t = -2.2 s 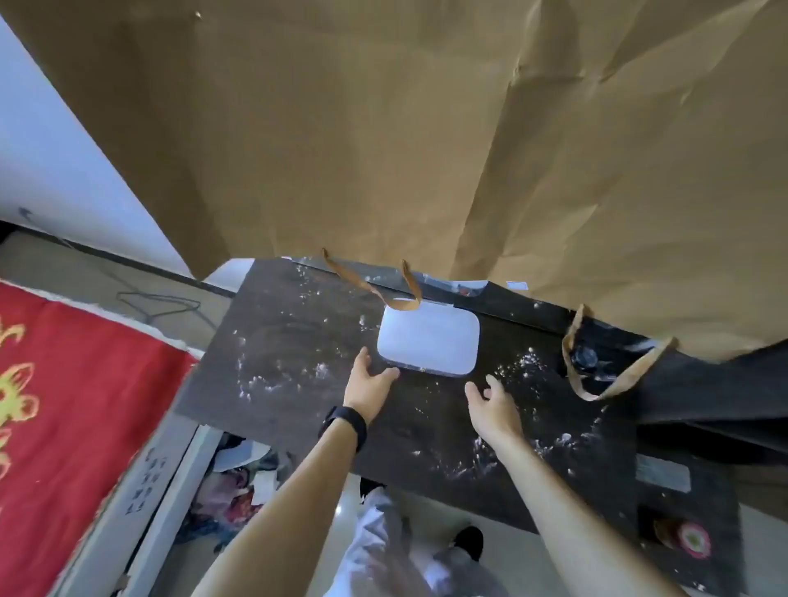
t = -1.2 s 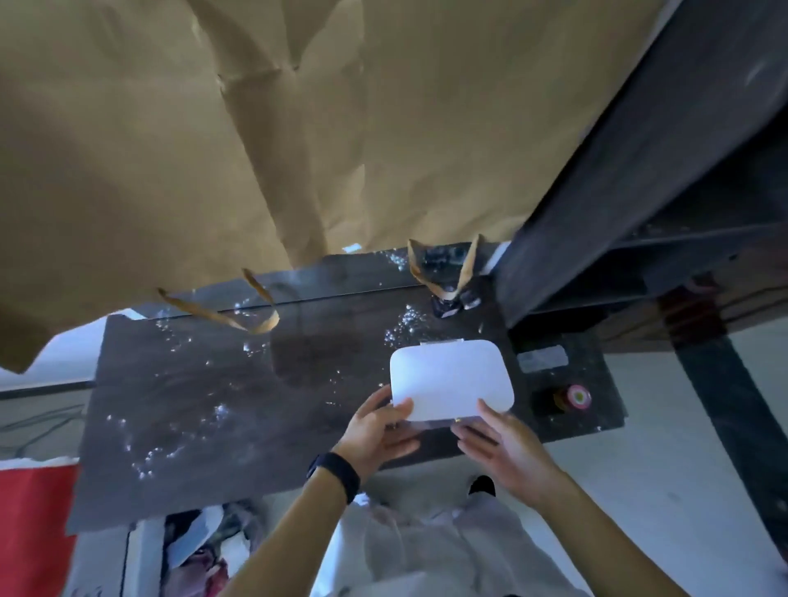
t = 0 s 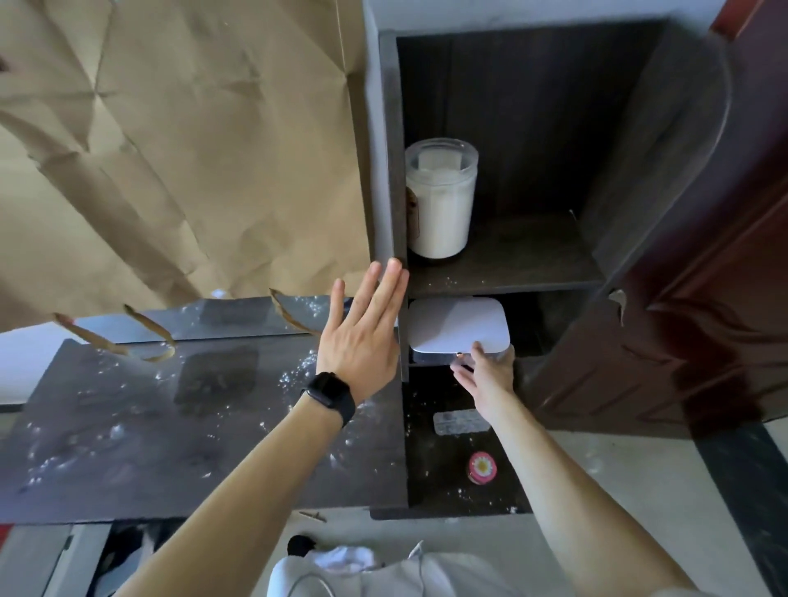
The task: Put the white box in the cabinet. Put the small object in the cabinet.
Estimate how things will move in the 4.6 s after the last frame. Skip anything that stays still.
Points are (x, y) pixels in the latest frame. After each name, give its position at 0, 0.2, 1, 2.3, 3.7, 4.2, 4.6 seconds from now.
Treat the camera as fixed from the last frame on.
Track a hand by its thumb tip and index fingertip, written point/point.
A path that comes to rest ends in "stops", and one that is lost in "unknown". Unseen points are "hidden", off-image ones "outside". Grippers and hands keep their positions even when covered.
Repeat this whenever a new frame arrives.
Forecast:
small jar with pink daisy lid: (481, 468) (481, 468) (481, 468) (532, 410) (458, 323) stops
flat clear plastic case: (461, 422) (461, 422) (461, 422) (460, 395) (427, 329) stops
small clear bottle with black cap: (370, 348) (370, 348) (370, 348) (370, 348) (370, 348) (370, 348) (391, 369)
left hand: (385, 335)/(396, 272) (391, 334)/(397, 270) (397, 474)/(414, 442) (459, 428)/(444, 397) (426, 355)/(418, 358) (346, 404)/(322, 392) (339, 359)/(326, 338)
right hand: (471, 345)/(488, 340) (470, 335)/(481, 339) (472, 485)/(498, 474) (506, 418)/(542, 396) (465, 350)/(479, 317) (390, 420)/(389, 394) (365, 369)/(364, 336)

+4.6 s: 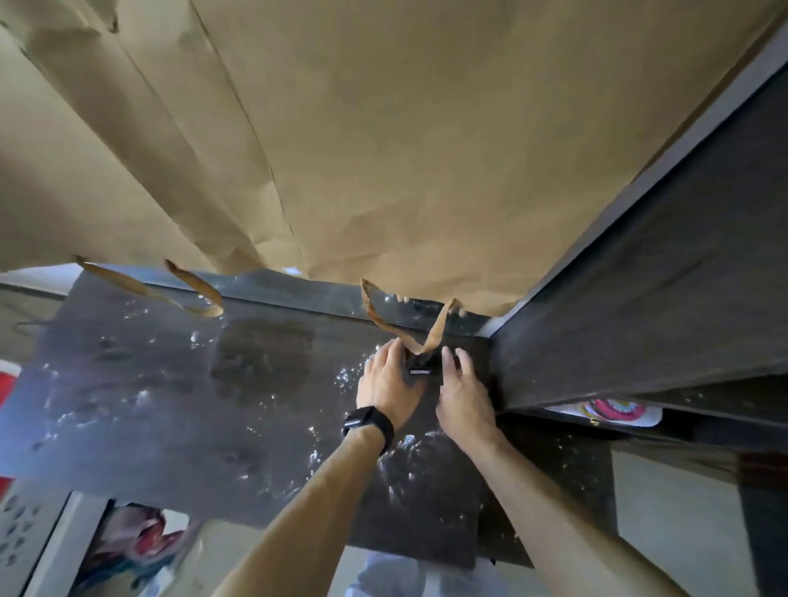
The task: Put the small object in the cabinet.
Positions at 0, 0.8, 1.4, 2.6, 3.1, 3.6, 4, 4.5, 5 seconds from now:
black glass bottle: (422, 362) (458, 468) (698, 426) (683, 387) (692, 388) (692, 388) hidden hidden hidden
small clear bottle with black cap: (482, 405) (560, 521) outside outside (680, 421) (699, 427) (700, 419) (701, 406) (773, 457)
left hand: (421, 379)/(406, 345) (483, 492)/(456, 452) (728, 451)/(696, 401) (718, 457)/(714, 394) (693, 473)/(715, 398) (667, 448)/(683, 376) (658, 443)/(674, 372) (659, 448)/(674, 372) (696, 480)/(704, 388)
right hand: (447, 393)/(451, 349) (548, 530)/(552, 496) outside outside/(774, 596) (688, 448)/(685, 420) (664, 486)/(691, 431) (655, 467)/(686, 417) (662, 463)/(691, 407) (785, 529)/outside

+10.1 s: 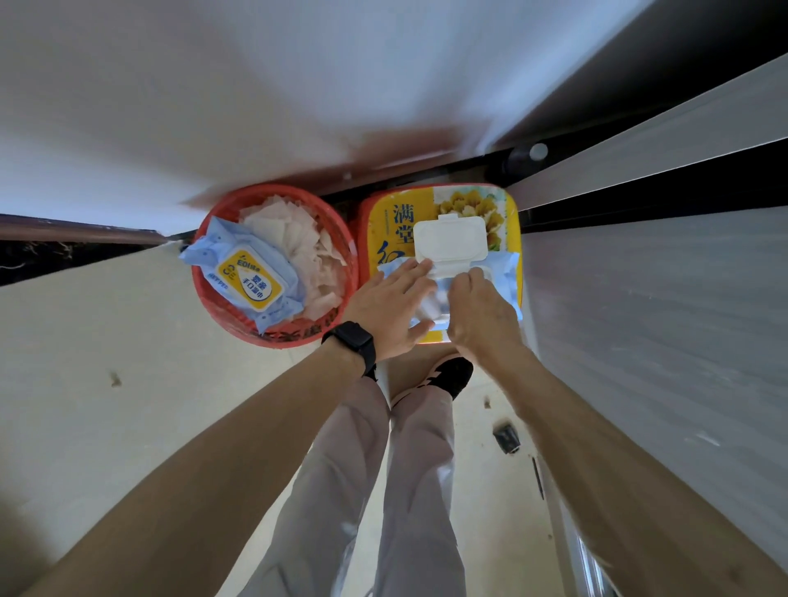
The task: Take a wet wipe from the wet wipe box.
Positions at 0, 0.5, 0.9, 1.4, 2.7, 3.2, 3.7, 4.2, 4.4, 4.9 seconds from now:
blue wet wipe pack with flip lid: (446, 291) (446, 291) (450, 292) (450, 292) (475, 295) (463, 291) (466, 307) stops
white wet wipe: hidden hidden (450, 296) (442, 297) (545, 384) (525, 378) (554, 391) hidden hidden hidden
left hand: (431, 318)/(431, 284) (432, 317)/(430, 281) (437, 314)/(431, 281) (436, 313)/(430, 282) (470, 257)/(456, 208) (459, 361)/(479, 304) (488, 347)/(471, 326) unknown
right hand: (464, 313)/(460, 300) (450, 298)/(453, 290) (462, 295)/(466, 295) (458, 300)/(456, 303) (583, 367)/(582, 370) (562, 359)/(562, 363) (599, 375)/(597, 376) unknown

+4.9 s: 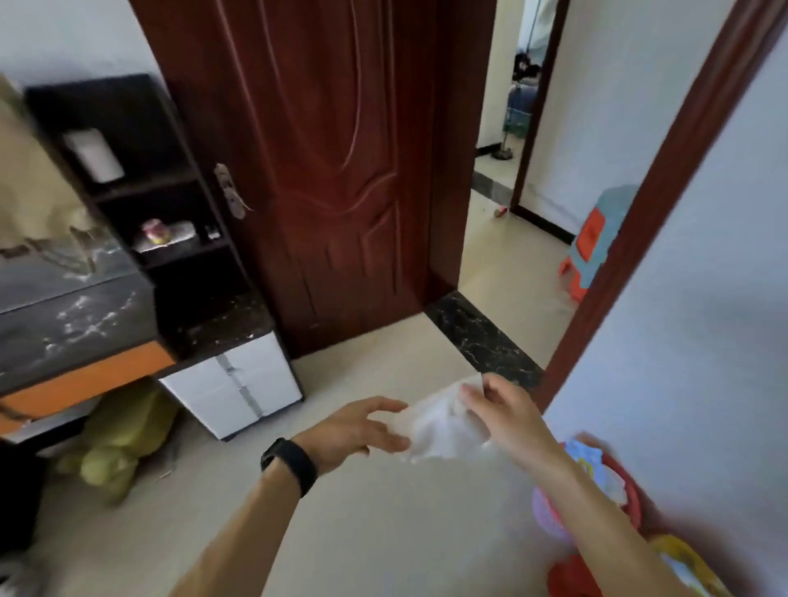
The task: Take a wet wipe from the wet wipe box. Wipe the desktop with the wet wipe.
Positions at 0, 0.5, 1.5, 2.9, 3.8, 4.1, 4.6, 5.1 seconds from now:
white wet wipe: (441, 425) (72, 465) outside outside outside outside outside outside
left hand: (408, 444)/(412, 411) (33, 481)/(44, 458) outside outside outside outside outside outside
right hand: (461, 392)/(467, 405) (99, 446)/(95, 424) outside outside outside outside outside outside

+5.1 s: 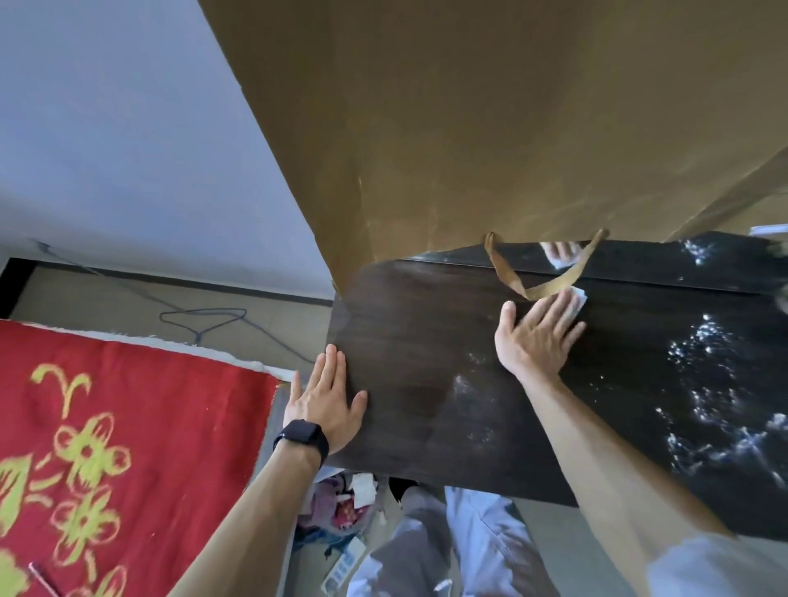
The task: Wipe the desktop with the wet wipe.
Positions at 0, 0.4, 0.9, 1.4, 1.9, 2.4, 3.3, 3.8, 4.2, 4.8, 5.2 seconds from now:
white wet wipe: (570, 300) (518, 337) (495, 386) (431, 411) (449, 403) (471, 348) (486, 309) (499, 344) (579, 367) (555, 443) (580, 434)
left hand: (363, 385)/(338, 347) (366, 388)/(337, 349) (363, 390)/(339, 350) (347, 454)/(338, 413) (374, 450)/(364, 406) (393, 446)/(372, 400) (414, 424)/(384, 383) (480, 445)/(447, 396) (482, 444)/(450, 395) (482, 446)/(449, 398) (483, 449)/(449, 401)
right hand: (513, 307)/(556, 299) (485, 367)/(515, 336) (469, 426)/(494, 386) (418, 459)/(430, 415) (436, 448)/(445, 402) (458, 387)/(464, 347) (475, 348)/(481, 308) (489, 394)/(493, 349) (551, 406)/(574, 365) (532, 496)/(552, 444) (538, 476)/(574, 435)

